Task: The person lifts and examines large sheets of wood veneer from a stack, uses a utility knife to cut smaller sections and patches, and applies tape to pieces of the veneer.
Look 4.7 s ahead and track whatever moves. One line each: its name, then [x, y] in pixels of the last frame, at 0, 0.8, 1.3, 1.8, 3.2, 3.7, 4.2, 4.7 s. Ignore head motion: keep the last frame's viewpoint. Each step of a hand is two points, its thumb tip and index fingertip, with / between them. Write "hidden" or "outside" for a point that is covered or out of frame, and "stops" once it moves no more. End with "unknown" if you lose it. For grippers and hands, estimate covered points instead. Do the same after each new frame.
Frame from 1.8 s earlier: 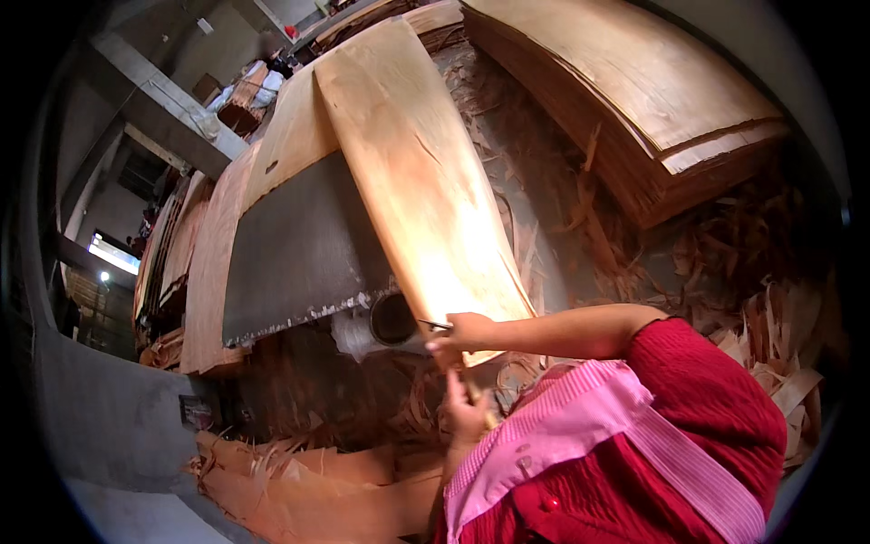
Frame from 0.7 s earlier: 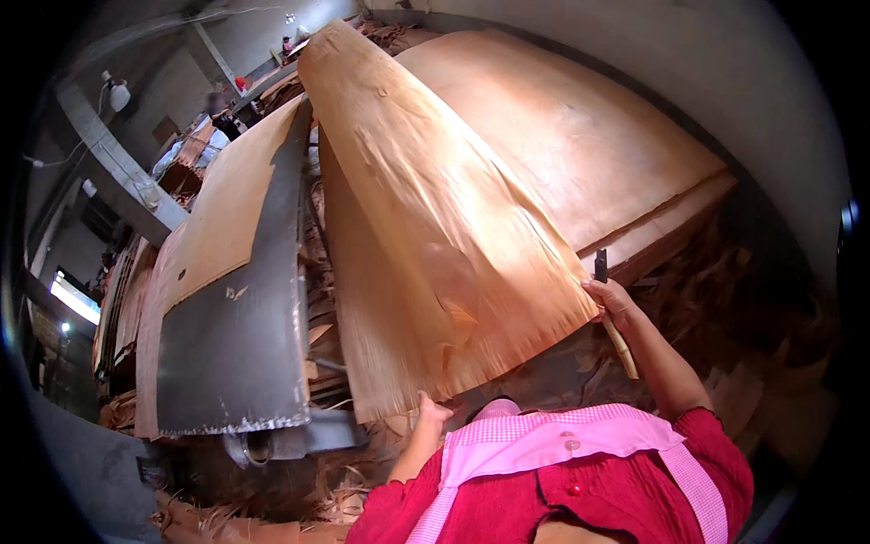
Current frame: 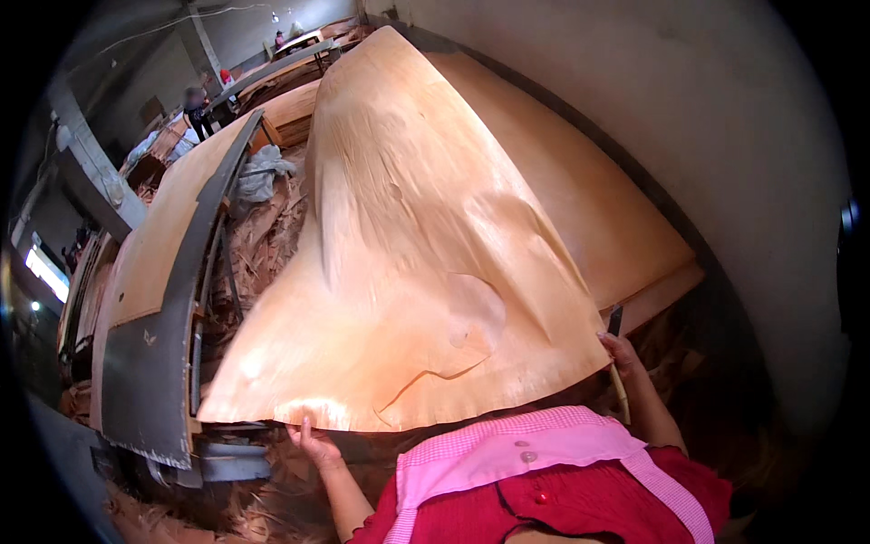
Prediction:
large wood veneer sheet: [415, 258] [516, 256] [519, 229] [512, 212] [461, 211] [513, 201] [519, 208] [521, 193]
black utility knife: [614, 324] [655, 305] [671, 298] [655, 271] [632, 232] [655, 288] [673, 251] [676, 244]
long bamboo pole: [620, 394] hidden hidden hidden hidden [644, 313] stops
left hand: [309, 419]/[292, 407] [455, 475]/[458, 466] [435, 422]/[434, 419] [426, 369]/[421, 376] [401, 372]/[416, 383] [413, 374]/[409, 385] [395, 372]/[414, 379] [403, 374]/[411, 377]
right hand: [601, 333]/[593, 342] [677, 350]/[678, 344] [663, 309]/[661, 304] [654, 280]/[655, 278] [639, 237]/[635, 209] [659, 276]/[658, 277] [682, 231]/[678, 232] [669, 240]/[674, 222]

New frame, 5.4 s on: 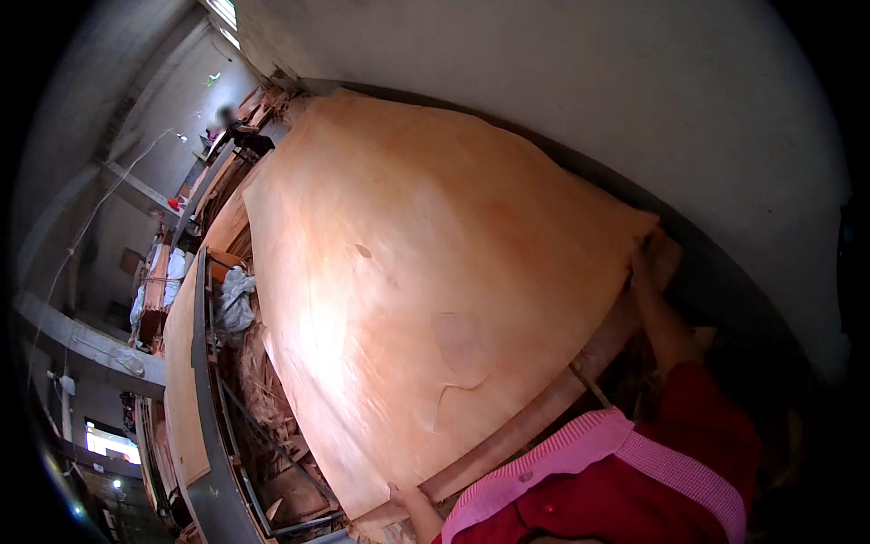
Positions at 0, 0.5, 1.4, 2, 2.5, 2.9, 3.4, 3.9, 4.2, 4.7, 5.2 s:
large wood veneer sheet: [408, 265] [417, 272] [427, 283] [428, 290] [423, 287] [417, 275] [425, 286] [431, 296] [438, 306] [453, 292] [444, 316]
black utility knife: [635, 261] [643, 215] [657, 265] [646, 260] [637, 255] [630, 251] [619, 251] [631, 265] [627, 281] [636, 279] [641, 273]
left hand: [387, 483]/[396, 474] [420, 493]/[428, 487] [401, 490]/[406, 486] [353, 482]/[341, 482] [404, 497]/[395, 500] [386, 462]/[392, 461] [367, 461]/[369, 459] [387, 470]/[391, 468] [412, 478]/[417, 477] [405, 473]/[417, 473] [416, 473]/[423, 471]
right hand: [644, 243]/[647, 243] [637, 213]/[638, 212] [657, 250]/[665, 246] [661, 230]/[665, 228] [672, 272]/[667, 271] [627, 234]/[627, 232] [606, 232]/[605, 219] [612, 244]/[613, 238] [618, 272]/[620, 265] [626, 277]/[624, 268] [626, 267]/[625, 266]

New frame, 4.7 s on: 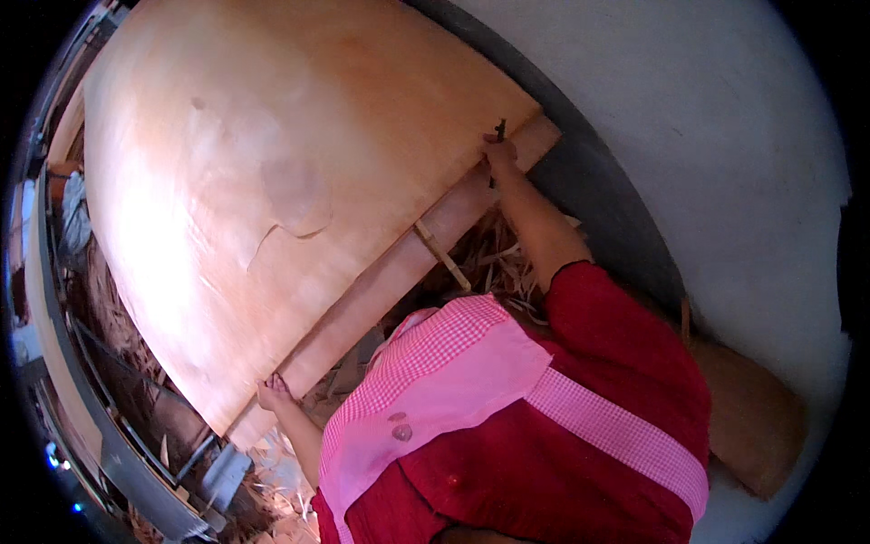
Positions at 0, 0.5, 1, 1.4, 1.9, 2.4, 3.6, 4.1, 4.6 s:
large wood veneer sheet: [279, 156] [268, 185] [259, 154] stops
black utility knife: [496, 150] [503, 145] [500, 170] [426, 237] [437, 235] [359, 240] [420, 184] [435, 208] [444, 224]
left hand: [254, 380]/[266, 376] [265, 378]/[271, 375] [255, 245]/[227, 252] [242, 257]/[240, 259] [317, 248]/[298, 234] [306, 215]/[302, 214] [258, 124]/[248, 105] [238, 42]/[226, 42] [219, 43]/[218, 45]
right hand: [485, 145]/[483, 137] [486, 135]/[483, 134] [496, 164]/[492, 162] [423, 256]/[427, 217] [430, 244]/[438, 228] [338, 237]/[332, 233] [432, 182]/[414, 160] [434, 213]/[431, 195] [442, 219]/[438, 205]

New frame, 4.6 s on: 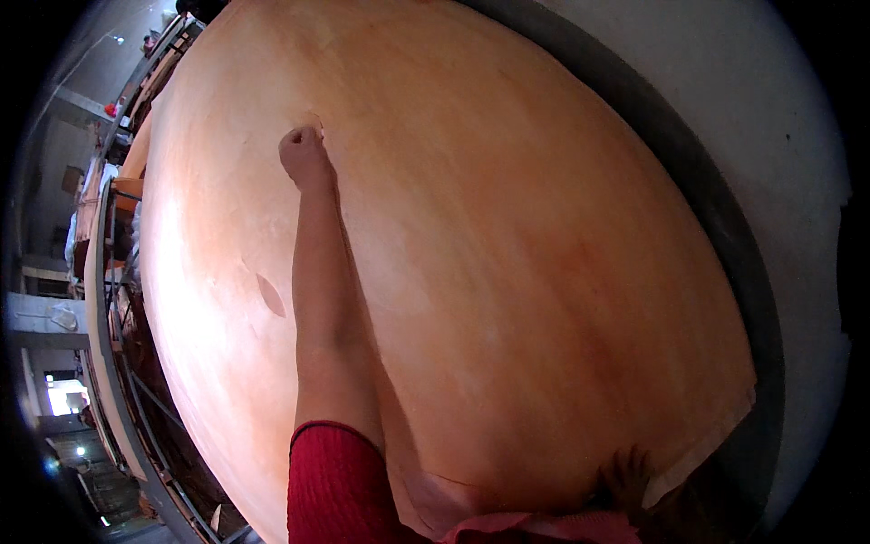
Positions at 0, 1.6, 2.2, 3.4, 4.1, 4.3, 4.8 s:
large wood veneer sheet: [415, 258] [415, 258] [415, 258] [359, 285] [386, 530] [316, 495] [255, 397]
black utility knife: [604, 492] [605, 492] hidden [735, 441] outside outside [370, 478]
left hand: [311, 130]/[310, 131] [323, 143]/[319, 138] [323, 167]/[302, 153] [261, 495]/[249, 488] [331, 463]/[325, 441] [273, 453]/[269, 438] [214, 483]/[213, 476]
right hand: [603, 483]/[605, 466] [605, 477]/[607, 464] [651, 460]/[655, 442] [731, 429]/[740, 420] outside outside [359, 484]/[334, 465]

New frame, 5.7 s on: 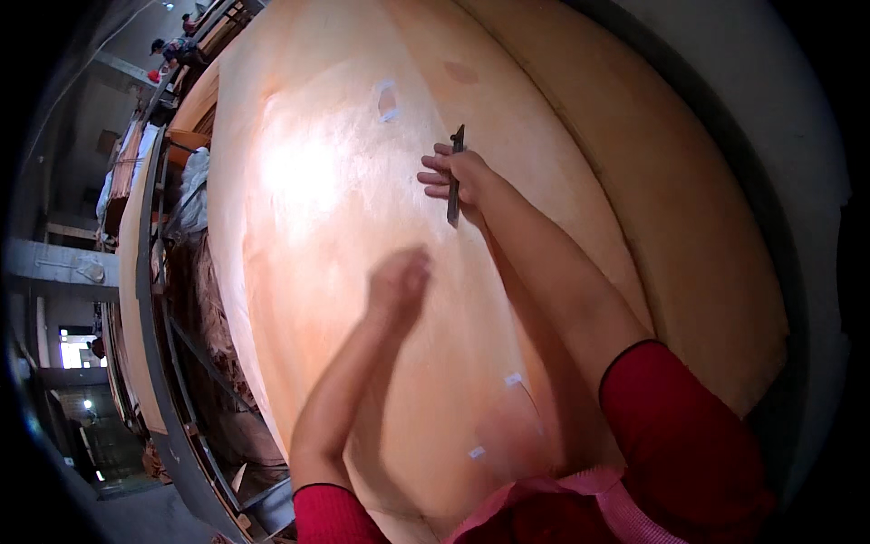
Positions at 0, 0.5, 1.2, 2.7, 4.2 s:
black utility knife: [455, 177] [451, 182] hidden [425, 109] [428, 112]
left hand: [421, 262]/[418, 240] [393, 124]/[392, 122] [380, 114]/[375, 111] [384, 124]/[387, 110] [394, 121]/[391, 118]

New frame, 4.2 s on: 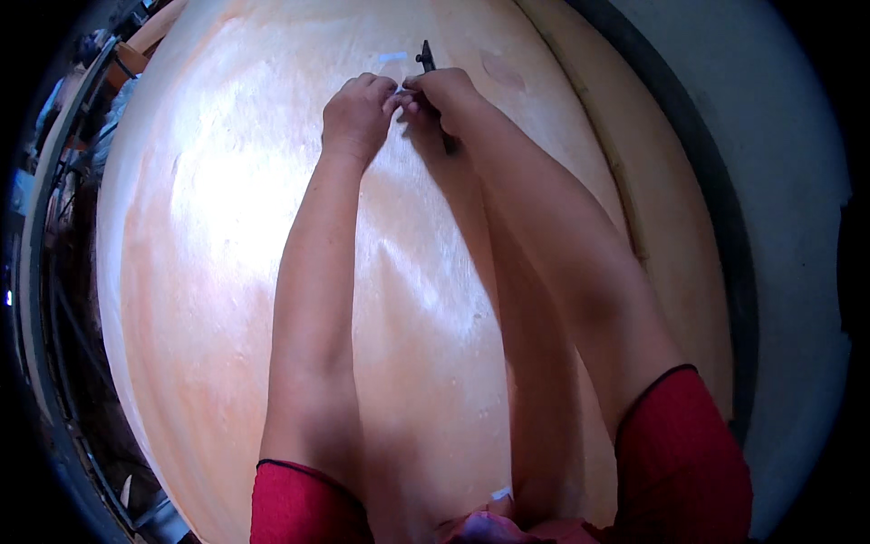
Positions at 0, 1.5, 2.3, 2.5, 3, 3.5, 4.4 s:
left hand: [394, 91]/[389, 87] [385, 91]/[389, 78] [375, 89]/[390, 78] [374, 87]/[389, 80] [374, 86]/[391, 79] [377, 87]/[389, 76] [388, 89]/[391, 78]

